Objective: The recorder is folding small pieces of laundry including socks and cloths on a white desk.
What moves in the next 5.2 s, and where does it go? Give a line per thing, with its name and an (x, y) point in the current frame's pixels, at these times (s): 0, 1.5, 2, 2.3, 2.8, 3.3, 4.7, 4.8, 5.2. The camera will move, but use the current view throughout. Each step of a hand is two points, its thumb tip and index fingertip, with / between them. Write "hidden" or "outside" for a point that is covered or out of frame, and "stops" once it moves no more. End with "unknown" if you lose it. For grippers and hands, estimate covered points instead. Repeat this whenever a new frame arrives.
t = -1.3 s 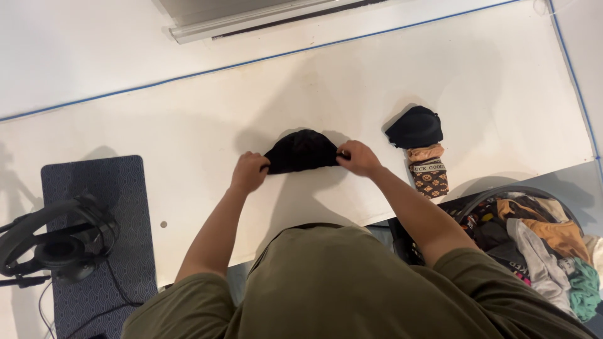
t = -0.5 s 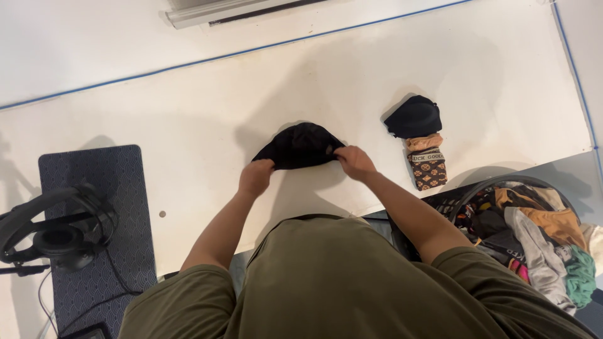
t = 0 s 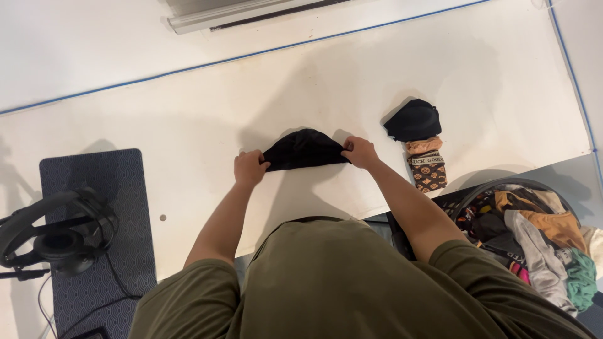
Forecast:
left hand: (270, 165)/(263, 166) (272, 157)/(270, 156) (271, 159)/(268, 159) (303, 169)/(314, 148) (323, 187)/(325, 153) (327, 191)/(323, 166) (299, 164)/(295, 160) (301, 164)/(299, 160) (304, 168)/(303, 162)
right hand: (343, 153)/(346, 149) (322, 156)/(326, 145) (339, 154)/(344, 153) (342, 152)/(347, 151) (349, 156)/(350, 158) (308, 157)/(313, 150) (303, 162)/(307, 157) (302, 166)/(302, 155) (312, 158)/(306, 153)

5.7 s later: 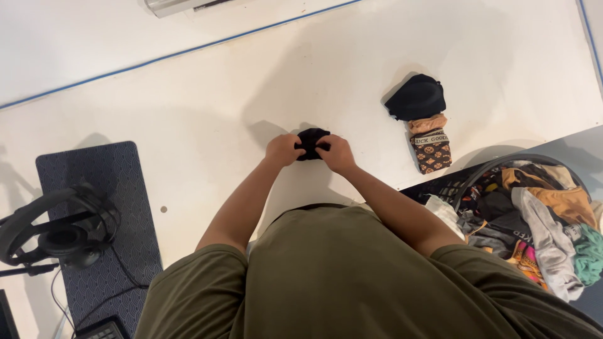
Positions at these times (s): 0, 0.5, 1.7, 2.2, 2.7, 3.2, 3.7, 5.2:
black underwear: (312, 144) (314, 140) (339, 124) (343, 128) (329, 120) (328, 118) (326, 123) (320, 119)
left hand: (303, 152)/(298, 145) (308, 157)/(303, 142) (335, 145)/(332, 129) (335, 148)/(334, 134) (329, 131)/(326, 121) (311, 121)/(303, 116) (319, 127)/(308, 110) (313, 130)/(308, 107)
right hand: (317, 149)/(319, 143) (321, 138)/(324, 133) (357, 135)/(352, 123) (356, 149)/(347, 101) (344, 115)/(343, 109) (341, 104)/(348, 114) (333, 108)/(325, 105) (332, 132)/(328, 111)

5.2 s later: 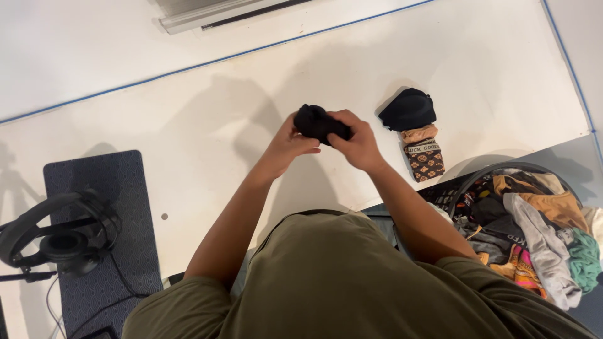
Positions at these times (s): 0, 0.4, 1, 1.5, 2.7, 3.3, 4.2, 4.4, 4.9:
black underwear: (319, 125) (321, 126) (320, 130) (320, 127) (316, 145) (311, 135) (311, 127) (309, 126) (315, 129)
left hand: (313, 136)/(308, 114) (320, 135)/(320, 120) (319, 136)/(314, 127) (308, 127)/(307, 125) (298, 130)/(319, 131) (295, 133)/(293, 134) (300, 127)/(303, 121) (299, 124)/(300, 117) (305, 134)/(307, 129)
right hand: (331, 137)/(327, 118) (338, 130)/(327, 120) (332, 144)/(322, 128) (337, 121)/(332, 114) (332, 141)/(332, 131) (337, 130)/(333, 124) (335, 134)/(329, 126) (317, 141)/(328, 128) (341, 123)/(336, 121)

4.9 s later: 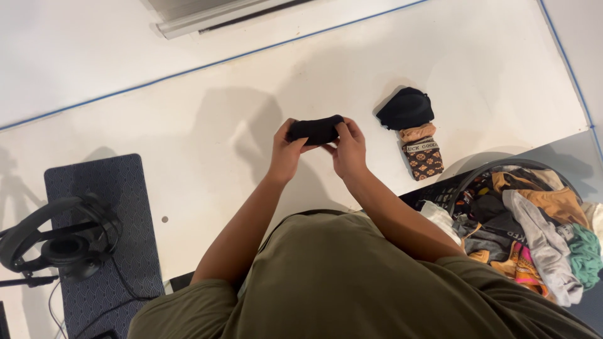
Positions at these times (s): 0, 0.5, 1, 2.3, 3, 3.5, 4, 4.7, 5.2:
black underwear: (314, 130) (311, 151) (313, 136) (316, 140) (328, 142) (389, 148) (459, 123) (457, 98) (477, 101)
light gray underwear: (543, 243) (543, 243) (543, 243) (543, 243) (543, 243) (543, 243) (543, 243) (543, 243) (530, 219)
left hand: (304, 135)/(306, 129) (294, 143)/(307, 141) (305, 139)/(304, 134) (294, 128)/(308, 133) (319, 136)/(319, 135) (382, 138)/(382, 142) (445, 117)/(450, 118) (434, 104)/(430, 106) (534, 146)/(530, 144)
right hand: (339, 123)/(334, 121) (324, 148)/(318, 150) (323, 131)/(322, 135) (335, 135)/(334, 129) (339, 121)/(343, 128) (408, 137)/(397, 140) (488, 119)/(471, 125) (467, 92)/(463, 106) (564, 164)/(562, 166)

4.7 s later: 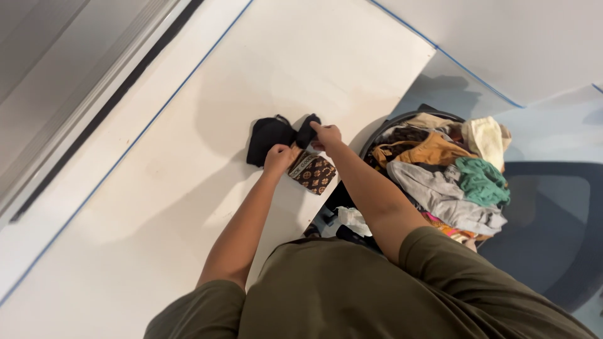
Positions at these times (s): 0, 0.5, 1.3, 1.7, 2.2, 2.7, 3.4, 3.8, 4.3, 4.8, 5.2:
black underwear: (307, 131) (323, 134) stops
green underwear: (481, 184) (481, 184) (475, 173) (420, 159) (293, 173) (255, 206) (197, 234) (212, 231) (226, 218) (223, 220) (210, 218)
light gray underwear: (441, 196) (433, 205) (440, 194) (469, 187) stops
left hand: (289, 150)/(290, 151) (382, 164)/(381, 158) (447, 189)/(449, 164) (411, 156)/(417, 154) (236, 178)/(237, 171) (215, 243)/(214, 238) (149, 240)/(164, 232) (154, 239)/(169, 239) (217, 249)/(225, 243) (184, 237)/(191, 233) (137, 230)/(145, 231)
right hand: (312, 122)/(320, 130) (415, 169)/(417, 168) (525, 187)/(524, 181) (472, 157)/(463, 153) (314, 162)/(312, 166) (241, 204)/(238, 197) (207, 289)/(204, 280) (217, 267)/(214, 269) (199, 251)/(187, 247) (203, 238)/(207, 240) (218, 246)/(221, 252)

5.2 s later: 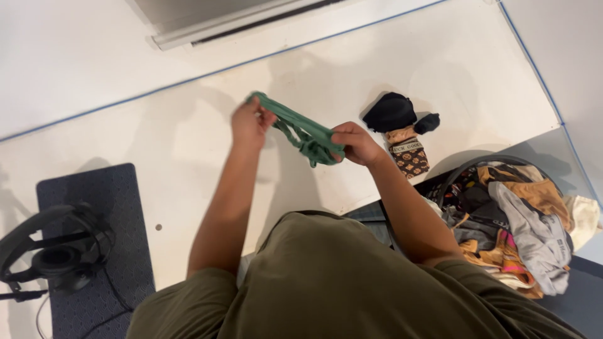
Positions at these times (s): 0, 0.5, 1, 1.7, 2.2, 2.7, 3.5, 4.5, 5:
green underwear: (301, 132) (304, 143) (309, 152) (289, 158) (297, 146) (288, 138) (278, 138) (279, 142) (273, 147)
left hand: (256, 97)/(261, 102) (246, 108)/(241, 110) (281, 131)/(295, 128) (249, 157)/(239, 160) (262, 145)/(260, 152) (243, 128)/(240, 136) (241, 123)/(233, 120) (267, 125)/(260, 130) (265, 134)/(260, 127)
right hand: (333, 137)/(330, 145) (327, 145)/(332, 151) (324, 142)/(308, 134) (337, 135)/(345, 139) (330, 132)/(334, 130) (340, 117)/(344, 111) (307, 113)/(309, 108) (303, 144)/(317, 138) (285, 130)/(284, 126)

